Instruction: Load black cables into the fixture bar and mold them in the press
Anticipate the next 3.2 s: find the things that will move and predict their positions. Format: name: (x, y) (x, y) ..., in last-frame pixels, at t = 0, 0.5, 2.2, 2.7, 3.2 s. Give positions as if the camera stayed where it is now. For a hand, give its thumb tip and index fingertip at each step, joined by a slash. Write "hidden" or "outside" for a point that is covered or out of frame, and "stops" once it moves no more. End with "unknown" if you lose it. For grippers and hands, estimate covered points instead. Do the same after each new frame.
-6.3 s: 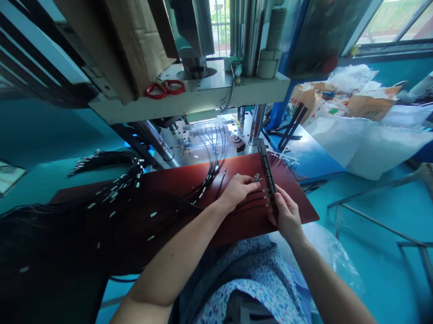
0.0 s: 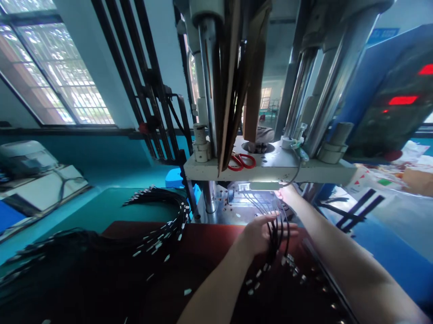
dark metal fixture bar: hidden (311, 214) (333, 275) stops
bunch of black cables: (276, 236) (341, 304) (230, 253) (70, 126) (122, 197)
left hand: (275, 215)/(283, 213) (349, 295)/(357, 312) (231, 210)/(240, 225) (33, 116)/(44, 119) (129, 185)/(128, 193)

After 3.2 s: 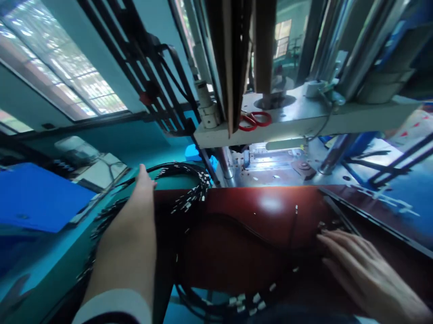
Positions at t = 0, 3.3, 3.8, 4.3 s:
bunch of black cables: (317, 255) (270, 185) stops
left hand: (153, 160)/(154, 167) (278, 162)/(281, 156) (289, 164)/(288, 152) (288, 164)/(287, 152)
right hand: (332, 262)/(320, 239) (299, 160)/(298, 161) (298, 160)/(292, 158) (297, 159)/(293, 159)

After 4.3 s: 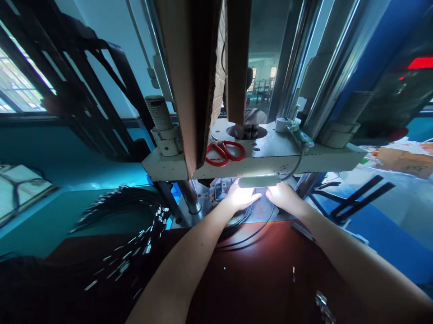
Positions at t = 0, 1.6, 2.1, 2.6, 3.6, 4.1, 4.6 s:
right hand: (269, 189)/(265, 188) (263, 180)/(258, 179) (264, 178)/(260, 177) unknown

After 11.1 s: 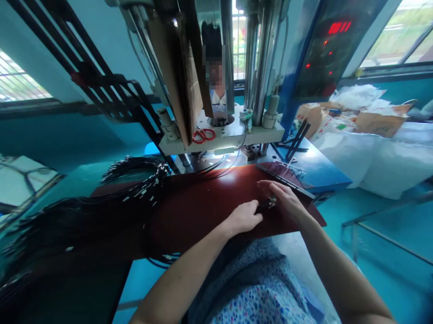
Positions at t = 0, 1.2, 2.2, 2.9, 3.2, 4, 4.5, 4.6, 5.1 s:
dark metal fixture bar: (288, 182) (262, 183) (257, 187) (258, 186) (256, 185) (257, 186) (258, 186) (258, 186) (254, 187)
bunch of black cables: (260, 208) (247, 206) (242, 203) (249, 201) (249, 199) (247, 198) (238, 196) stops
left hand: (261, 215)/(260, 215) (263, 202)/(256, 209) (255, 197)/(249, 202) (266, 200)/(258, 205) (268, 200)/(258, 202) (259, 197)/(256, 201) (248, 183)/(248, 190) (247, 183)/(246, 189) (258, 191)/(253, 194)
right hand: (271, 184)/(261, 182) (271, 193)/(266, 191) (265, 196)/(259, 191) stops

